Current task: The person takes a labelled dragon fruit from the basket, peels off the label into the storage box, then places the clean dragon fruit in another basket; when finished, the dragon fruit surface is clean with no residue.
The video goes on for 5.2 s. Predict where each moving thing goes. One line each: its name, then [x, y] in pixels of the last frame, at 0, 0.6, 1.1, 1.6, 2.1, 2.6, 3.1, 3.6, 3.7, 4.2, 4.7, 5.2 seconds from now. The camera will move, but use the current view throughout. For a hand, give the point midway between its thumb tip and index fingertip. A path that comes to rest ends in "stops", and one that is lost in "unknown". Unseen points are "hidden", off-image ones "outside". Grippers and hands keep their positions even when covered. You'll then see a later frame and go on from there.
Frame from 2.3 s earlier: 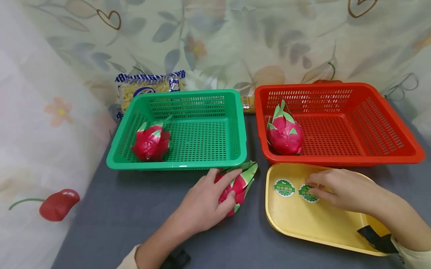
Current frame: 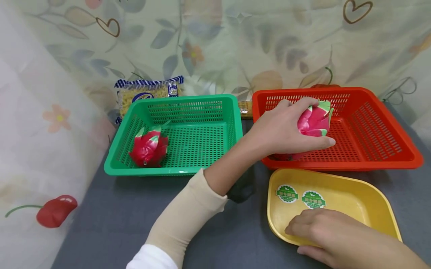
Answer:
pink dragon fruit with short green tips: [310, 122] [325, 122] [323, 130] [320, 140] [318, 139] [323, 143] stops
red dragon fruit with long green leaves: [149, 149] [149, 149] [149, 149] [149, 149] [149, 149] [149, 149] [149, 149] [151, 147] [151, 147] [152, 147] [150, 144] [151, 139]
yellow plastic tray: [333, 212] [325, 210] [325, 210] [326, 210] [325, 208] stops
left hand: [321, 124] [338, 120] [341, 135] [337, 145] [328, 150] [280, 133] [164, 134] [163, 141] [164, 142] [163, 143] [158, 140] [157, 133]
right hand: [289, 244] [287, 251] [287, 252] [290, 250] [283, 246] [286, 235] [295, 223] [286, 214] [287, 215] [287, 218] [288, 216] [286, 204]

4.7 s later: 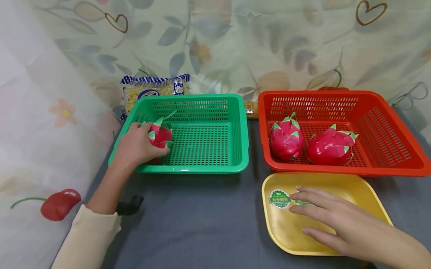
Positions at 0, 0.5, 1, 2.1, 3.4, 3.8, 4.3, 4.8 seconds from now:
red dragon fruit with long green leaves: [155, 141] [155, 137] [160, 134] [201, 155] [230, 233] [230, 222] [227, 211] [236, 209]
round green and white label: hidden hidden hidden [213, 164] [244, 257] [241, 242] [238, 225] [253, 211]
left hand: [162, 138] [162, 130] [161, 123] [199, 141] [227, 216] [228, 209] [220, 196] [222, 188]
right hand: [291, 220] [290, 208] [288, 204] [276, 203] [279, 194] [282, 194] [284, 196] [278, 197]

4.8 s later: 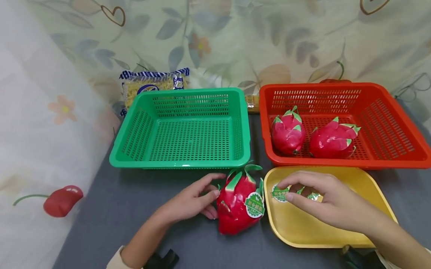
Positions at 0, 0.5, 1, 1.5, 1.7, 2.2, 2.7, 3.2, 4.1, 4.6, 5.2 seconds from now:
round green and white label: [255, 205] [258, 202] [262, 205] [258, 204] [258, 204] [260, 203] [277, 196] [305, 195] [336, 191] stops
left hand: [223, 184] [232, 186] [242, 196] [240, 194] [239, 194] [239, 194] [236, 192] [237, 193] stops
right hand: [280, 192] [272, 200] [269, 201] [267, 206] [268, 206] [271, 205] [287, 198] [315, 196] [339, 195] [335, 193] [335, 193]

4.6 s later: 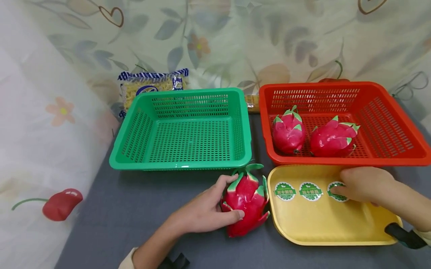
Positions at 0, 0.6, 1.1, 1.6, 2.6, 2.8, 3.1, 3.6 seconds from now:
red dragon fruit with long green leaves: [244, 205] [244, 204] [244, 205] [243, 203] [275, 196] [304, 152] [337, 120] [329, 118]
left hand: [240, 194] [240, 195] [239, 194] [238, 194] [264, 179] [291, 143] [327, 110] [326, 113]

